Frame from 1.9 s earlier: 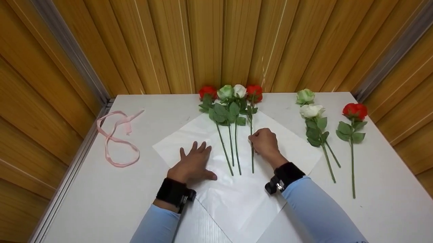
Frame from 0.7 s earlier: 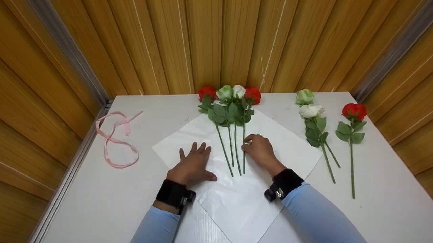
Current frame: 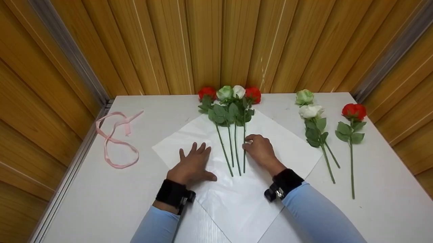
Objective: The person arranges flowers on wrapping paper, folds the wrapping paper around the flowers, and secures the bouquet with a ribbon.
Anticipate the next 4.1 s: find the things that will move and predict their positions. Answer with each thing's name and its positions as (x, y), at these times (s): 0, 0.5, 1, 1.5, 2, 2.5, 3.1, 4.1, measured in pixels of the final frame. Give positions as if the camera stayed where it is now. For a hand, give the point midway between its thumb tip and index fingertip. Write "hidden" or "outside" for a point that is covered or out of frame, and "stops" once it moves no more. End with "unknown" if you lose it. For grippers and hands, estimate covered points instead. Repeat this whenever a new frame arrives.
right hand: (248, 144) (249, 143) (262, 147) (296, 150) (332, 157) (354, 169) (358, 176) (360, 174)

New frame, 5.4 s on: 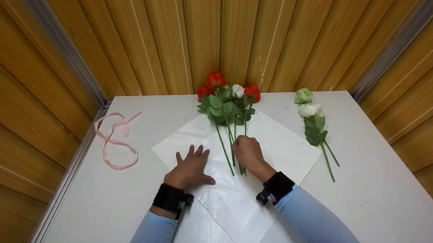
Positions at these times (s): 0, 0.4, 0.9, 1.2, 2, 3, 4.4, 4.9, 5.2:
white rose with leafy stem: (318, 134) (318, 134) (318, 134) (318, 134) (318, 134) (318, 134) (257, 103) (234, 114) (234, 117)
right hand: (241, 149) (238, 152) (237, 153) (236, 153) (287, 144) (332, 164) (262, 132) (239, 139) (238, 140)

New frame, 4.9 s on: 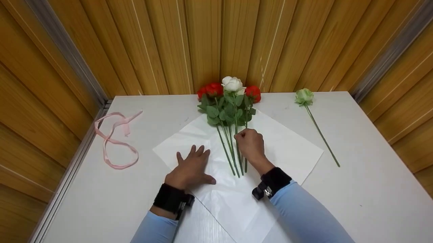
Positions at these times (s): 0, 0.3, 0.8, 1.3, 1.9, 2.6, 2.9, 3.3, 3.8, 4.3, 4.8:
right hand: (239, 139) (238, 141) (239, 143) (239, 144) (251, 139) (287, 140) (311, 142) (331, 145) (334, 153) (334, 155) (326, 148)

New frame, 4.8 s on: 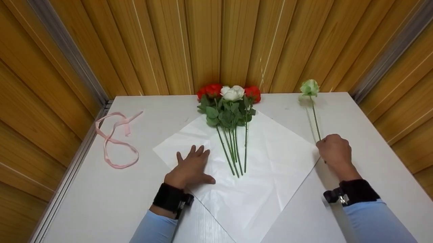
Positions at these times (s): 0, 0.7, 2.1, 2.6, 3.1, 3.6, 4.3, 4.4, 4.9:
pale green rose with bare stem: (315, 117) (266, 109) (242, 121) stops
right hand: (325, 149) (275, 141) (248, 148) (247, 147) (265, 154) (288, 178) (291, 188) (291, 185) (294, 174)

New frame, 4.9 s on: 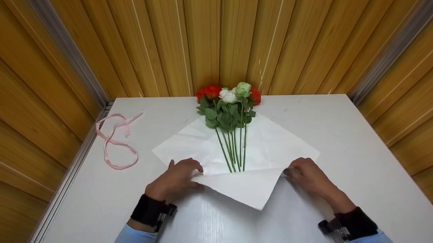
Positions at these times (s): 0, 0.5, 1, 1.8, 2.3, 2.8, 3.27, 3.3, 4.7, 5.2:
white wrapping paper: (236, 162) (236, 152) stops
left hand: (206, 184) (197, 180) (191, 179) (190, 181) (200, 170) (219, 177) (221, 177) (221, 177) (238, 186) unknown
right hand: (292, 175) (293, 173) (292, 174) (290, 176) (286, 169) (267, 175) (261, 175) (261, 175) (255, 185) (282, 189)

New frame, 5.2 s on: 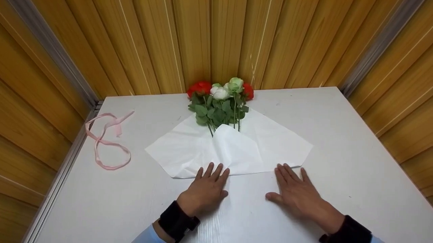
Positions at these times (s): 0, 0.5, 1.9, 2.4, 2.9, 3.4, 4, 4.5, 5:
right hand: (275, 183) (269, 172) (248, 185) (248, 185) (270, 184) (284, 170) (248, 186) (244, 181) (228, 174)

